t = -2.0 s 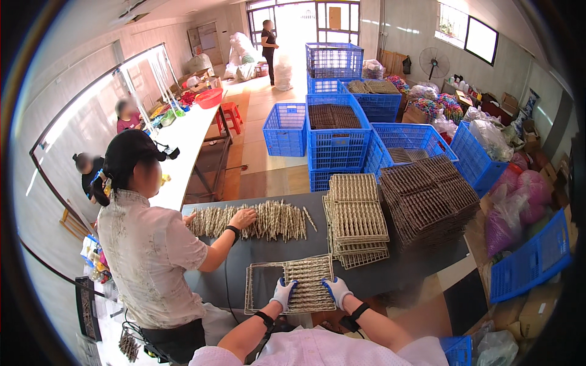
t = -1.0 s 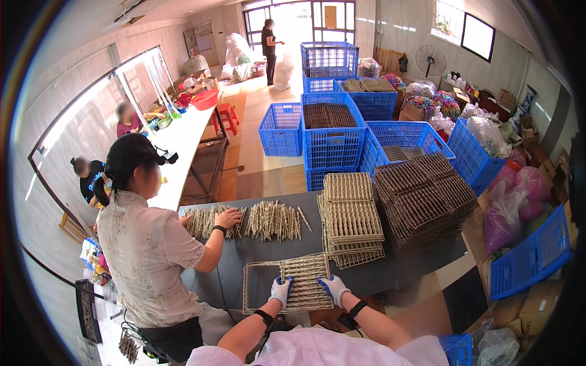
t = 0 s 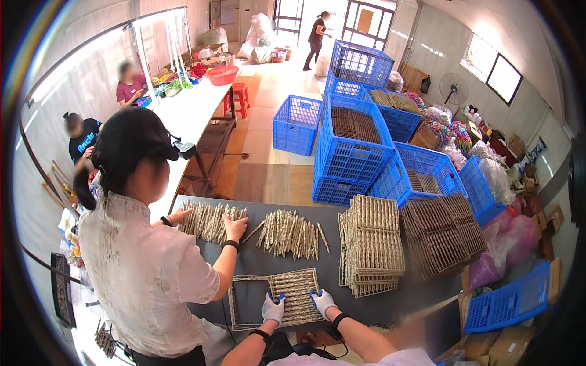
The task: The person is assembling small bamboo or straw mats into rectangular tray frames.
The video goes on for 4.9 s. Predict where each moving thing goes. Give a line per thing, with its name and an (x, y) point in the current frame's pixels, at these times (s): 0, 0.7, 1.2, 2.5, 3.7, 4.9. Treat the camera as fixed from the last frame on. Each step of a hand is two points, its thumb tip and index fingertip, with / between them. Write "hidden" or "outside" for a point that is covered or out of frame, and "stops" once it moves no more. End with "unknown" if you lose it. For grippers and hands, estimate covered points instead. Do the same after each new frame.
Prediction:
left hand: (284, 297)/(268, 292) (296, 304)/(283, 287) (290, 305)/(279, 286) (287, 300)/(275, 286) (282, 297)/(274, 286) (282, 296)/(274, 284)
right hand: (310, 292)/(316, 294) (309, 295)/(317, 295) (309, 297)/(315, 299) (308, 277)/(312, 279) (316, 303)/(321, 304) (313, 287)/(319, 289)

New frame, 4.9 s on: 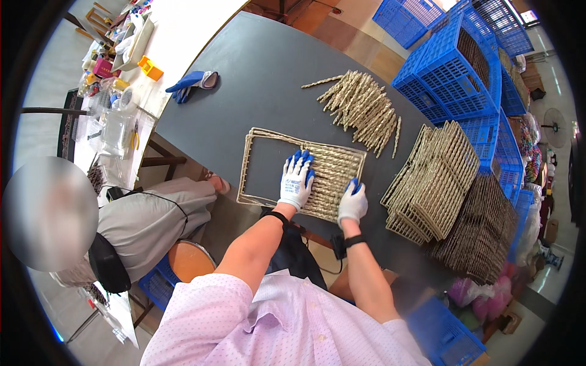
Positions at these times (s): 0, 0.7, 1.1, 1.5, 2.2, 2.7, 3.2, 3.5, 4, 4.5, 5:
large bundle of beige twisted sticks: (330, 183) (328, 184) (326, 182) (326, 182) (326, 184) (328, 182) (327, 181) (325, 179) (326, 178) (324, 181) (345, 185)
left hand: (312, 174)/(311, 156) (316, 176)/(315, 157) (309, 173)/(301, 154) (310, 172)/(296, 164) (308, 186)/(299, 171) (304, 180)/(296, 173) (306, 182)/(300, 172) (305, 183)/(303, 178) (311, 178)/(307, 172) (306, 178)/(301, 170) (299, 179)/(295, 169)
right hand: (351, 184)/(354, 189) (326, 202)/(346, 167) (322, 210)/(329, 166) (321, 208)/(328, 165) (321, 205)/(328, 164) (319, 210)/(327, 165) (318, 206)/(328, 165) (319, 200)/(331, 165) (319, 198)/(332, 163) (322, 196)/(332, 167) (335, 197)/(351, 170)

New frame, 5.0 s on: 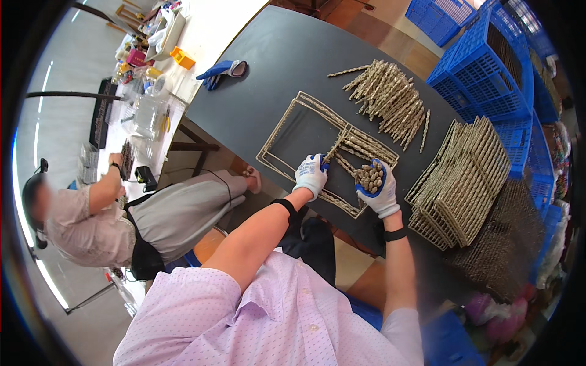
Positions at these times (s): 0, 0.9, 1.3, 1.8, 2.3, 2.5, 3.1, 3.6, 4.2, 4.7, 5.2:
beige rectangular tray frames: (330, 153) (309, 157) (307, 163) (310, 163) (308, 162) (305, 166) (307, 166) (314, 164) (345, 181) (350, 179) (351, 182)
large bundle of beige twisted sticks: (368, 176) (396, 152) (337, 77) (329, 66) stops
small bunch of beige twisted sticks: hidden (326, 203) (326, 203) (326, 203) (326, 203) (326, 203) (326, 203) (333, 202) (353, 222) (356, 214) (358, 211)
left hand: (324, 168)/(321, 158) (310, 165)/(303, 160) (309, 176)/(304, 169) (313, 178)/(308, 170) (310, 175)/(304, 166) (307, 177)/(301, 169) (309, 177)/(300, 172) (315, 179)/(310, 172) (344, 192)/(340, 187) (350, 188)/(346, 182) (351, 191)/(348, 185)
right hand: (358, 188)/(375, 161) (394, 138)/(399, 134) (329, 65)/(354, 70) (327, 56)/(354, 62) (364, 142)/(377, 141) (361, 140)/(373, 137) (341, 129)/(353, 121) (335, 208)/(330, 187) (352, 227)/(352, 217) (353, 220)/(358, 213) (361, 220)/(364, 215)

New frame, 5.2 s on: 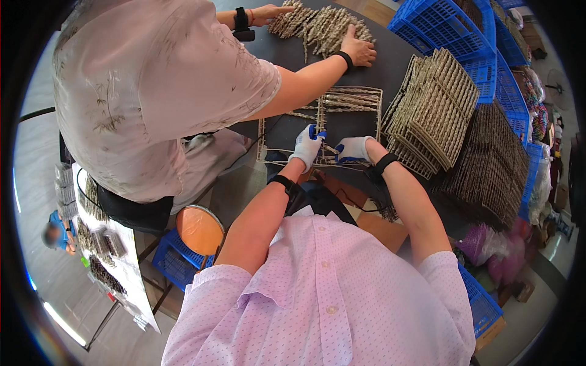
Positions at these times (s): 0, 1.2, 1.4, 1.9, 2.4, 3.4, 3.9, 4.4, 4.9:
beige rectangular tray frames: (320, 126) (316, 122) (311, 122) (288, 122) (277, 120) (272, 109) (274, 109) (271, 114) (280, 106)
small bunch of beige twisted sticks: (333, 153) (338, 133) (358, 113) (363, 62) (331, 53) (327, 52) (327, 52) (327, 52) hidden
handful of beige twisted sticks: (353, 101) (353, 101) (353, 101) (353, 101) (353, 101) (293, 78) (297, 69) (353, 50) (341, 59)
left hand: (322, 134)/(318, 130) (323, 130)/(317, 126) (317, 131)/(311, 127) (291, 130)/(286, 125) (284, 123)/(276, 122) (288, 113)/(275, 107) (280, 116)/(269, 109) (277, 119)/(266, 113) (282, 122)/(274, 111)
right hand: (338, 161)/(340, 157) (339, 139)/(343, 132) (356, 109)/(354, 100) (360, 59)/(367, 61) (324, 73)/(332, 55) (303, 88)/(299, 76) (305, 80)/(306, 67) (352, 42)/(353, 42) (340, 56)/(352, 45)

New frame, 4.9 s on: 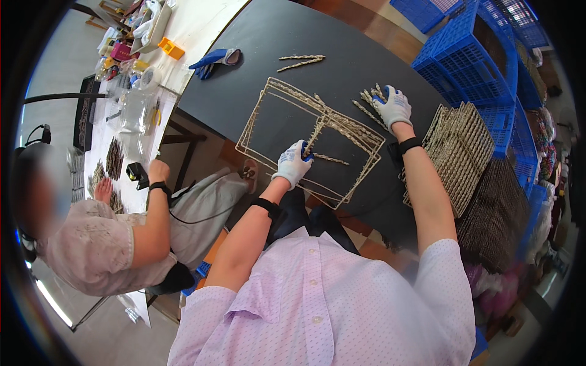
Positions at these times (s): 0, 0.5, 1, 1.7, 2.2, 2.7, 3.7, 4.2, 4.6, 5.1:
beige rectangular tray frames: (311, 142) (343, 137) (353, 141) (354, 138) (349, 132) (341, 129) (336, 124) (328, 120) (329, 120) (325, 117)
few beige twisted sticks: hidden hidden (391, 187) (397, 175) (408, 172) (394, 151) (385, 138) (378, 132) (376, 130) (376, 127)
left hand: (312, 158)/(305, 145) (332, 156)/(332, 142) (344, 154)/(348, 141) (342, 152)/(343, 138) (336, 144)/(337, 132) (325, 142)/(329, 130) (321, 134)/(323, 125) (315, 130)/(316, 122) (317, 128)/(318, 122) (312, 128)/(310, 118)
right hand: (374, 100)/(386, 89) (392, 146)/(373, 146) (402, 190)/(383, 182) (387, 175)/(380, 165) (399, 176)/(386, 142) (379, 150)/(379, 140) (373, 132)/(369, 129) (369, 126)/(362, 128) (367, 124)/(362, 124) (381, 115)/(370, 119)

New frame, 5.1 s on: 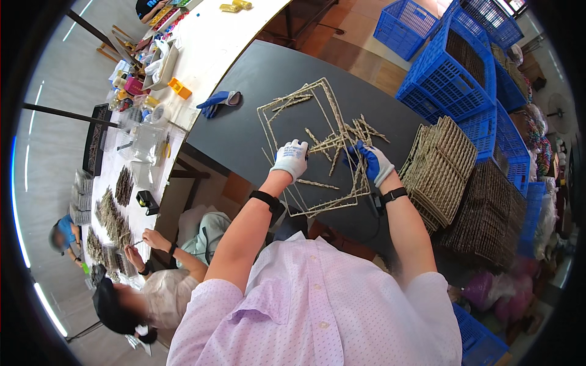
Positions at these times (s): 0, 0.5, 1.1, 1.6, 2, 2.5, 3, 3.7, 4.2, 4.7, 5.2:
beige rectangular tray frames: (315, 148) (291, 148) (306, 146) (309, 146) (316, 144) (278, 127) (263, 138) (306, 141) (336, 131) (442, 263) (347, 293)
few beige twisted sticks: (360, 152) (372, 132) hidden hidden hidden (364, 137) stops
single beige twisted stick: hidden hidden (339, 115) (344, 120) (354, 123) (383, 122) hidden hidden hidden hidden hidden
left hand: (304, 158)/(302, 150) (282, 160)/(279, 152) (295, 158)/(300, 146) (300, 156)/(305, 147) (304, 153)/(309, 143) (268, 142)/(270, 129) (252, 152)/(251, 142) (306, 149)/(300, 142) (340, 146)/(339, 139) (368, 234)/(395, 221) (352, 215)/(373, 212)
right hand: (363, 141)/(354, 146) (370, 129)/(373, 131) (350, 116)/(332, 111) (350, 132)/(337, 121) (356, 126)/(345, 120) (375, 120)/(373, 123) (355, 141)/(347, 144) (361, 140)/(373, 123) (380, 176)/(394, 175) (416, 332)/(417, 332) (323, 315)/(324, 320)

